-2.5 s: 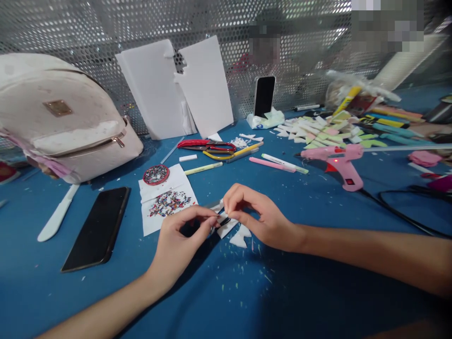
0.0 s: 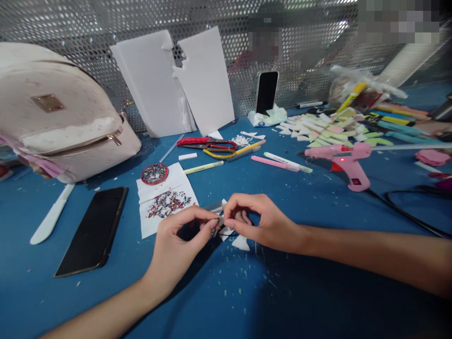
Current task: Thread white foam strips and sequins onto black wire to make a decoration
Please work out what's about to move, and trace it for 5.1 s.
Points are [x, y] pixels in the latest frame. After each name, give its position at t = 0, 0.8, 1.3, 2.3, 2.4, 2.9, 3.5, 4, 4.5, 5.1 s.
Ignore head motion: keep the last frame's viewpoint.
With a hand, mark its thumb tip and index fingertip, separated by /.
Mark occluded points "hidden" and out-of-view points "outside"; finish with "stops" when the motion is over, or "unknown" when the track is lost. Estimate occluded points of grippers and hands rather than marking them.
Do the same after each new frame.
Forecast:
white foam fishbone decoration on black wire: [227, 230] [227, 230] [226, 230] [229, 231] [230, 232] [240, 239] [231, 319] hidden outside [232, 331]
left hand: [214, 221]/[219, 223] [216, 220]/[220, 222] [214, 221]/[219, 221] [218, 221]/[223, 224] [219, 222]/[224, 225] [225, 218]/[228, 214] [221, 183]/[219, 167] unknown
right hand: [225, 222]/[228, 224] [225, 220]/[228, 222] [228, 224]/[231, 227] [231, 221]/[231, 224] [231, 222]/[231, 225] [231, 209]/[233, 210] unknown

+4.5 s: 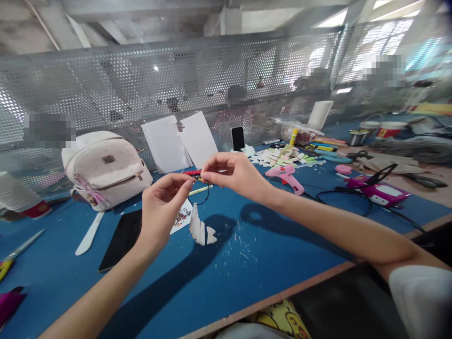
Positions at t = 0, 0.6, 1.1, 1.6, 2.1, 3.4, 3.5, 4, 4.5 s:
white foam fishbone decoration on black wire: [201, 227] [205, 222] [202, 218] stops
left hand: [195, 181]/[195, 182] [193, 175]/[193, 176] [192, 178]/[194, 181] [196, 180]/[195, 179] [207, 186]/[211, 194] [203, 184]/[209, 189] stops
right hand: [200, 178]/[203, 177] [195, 174]/[195, 174] [195, 176]/[193, 174] [194, 176]/[195, 177] [194, 176]/[195, 177] [194, 176]/[196, 178] [194, 176]/[196, 178] [196, 173]/[197, 175] [197, 171]/[195, 174]

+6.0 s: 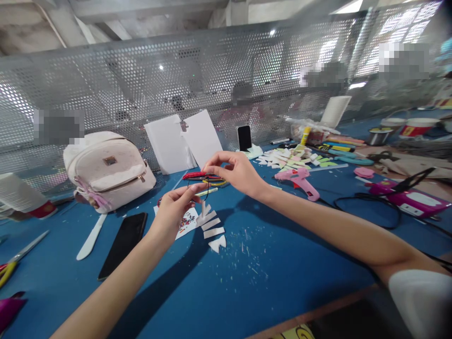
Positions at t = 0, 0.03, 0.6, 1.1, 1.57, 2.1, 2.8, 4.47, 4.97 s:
left hand: [200, 184]/[208, 185] [200, 184]/[207, 184] [206, 189]/[207, 204] [206, 190]/[206, 191] [205, 189]/[205, 194] [202, 188]/[200, 190] [205, 191]/[205, 193] [208, 199]/[207, 199] [208, 199]/[207, 200]
right hand: [204, 169]/[205, 173] [204, 169]/[205, 173] [199, 180]/[200, 183] [199, 183]/[201, 186] [200, 181]/[203, 184] [199, 179]/[201, 183] [198, 183]/[200, 186] unknown

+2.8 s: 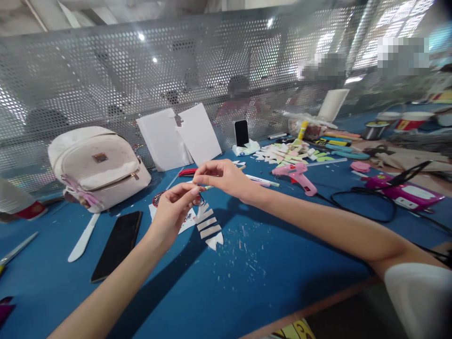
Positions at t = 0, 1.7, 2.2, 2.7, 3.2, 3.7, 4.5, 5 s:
left hand: [200, 189]/[201, 190] [204, 196]/[203, 197] [205, 197]/[204, 197] [206, 207]/[207, 207] [213, 218]/[217, 221] [215, 223]/[220, 225] [212, 220]/[217, 222] [212, 219]/[216, 221]

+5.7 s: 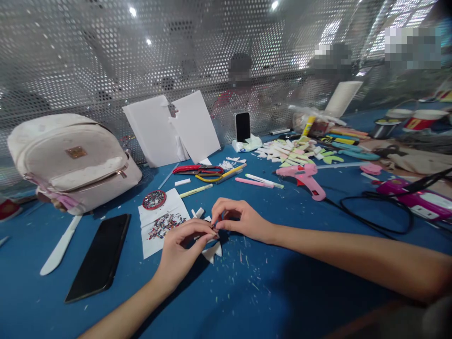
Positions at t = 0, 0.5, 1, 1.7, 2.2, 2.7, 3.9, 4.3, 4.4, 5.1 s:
white foam fishbone decoration on black wire: [211, 242] [212, 241] [206, 235] [206, 232] [204, 235] [209, 239] [210, 235] stops
left hand: [212, 234]/[217, 236] [210, 230]/[215, 234] [200, 220]/[202, 221] [193, 214]/[193, 217] [200, 217]/[201, 221] [205, 227]/[210, 229] [205, 226]/[212, 226] [204, 225]/[209, 223] [204, 224]/[209, 224] [203, 223]/[205, 226]
right hand: [215, 228]/[214, 226] [215, 224]/[216, 225] [223, 206]/[224, 208] [219, 221]/[220, 224] [214, 245]/[214, 248] [215, 234]/[215, 236] [216, 227]/[214, 228] [218, 225]/[218, 227] stops

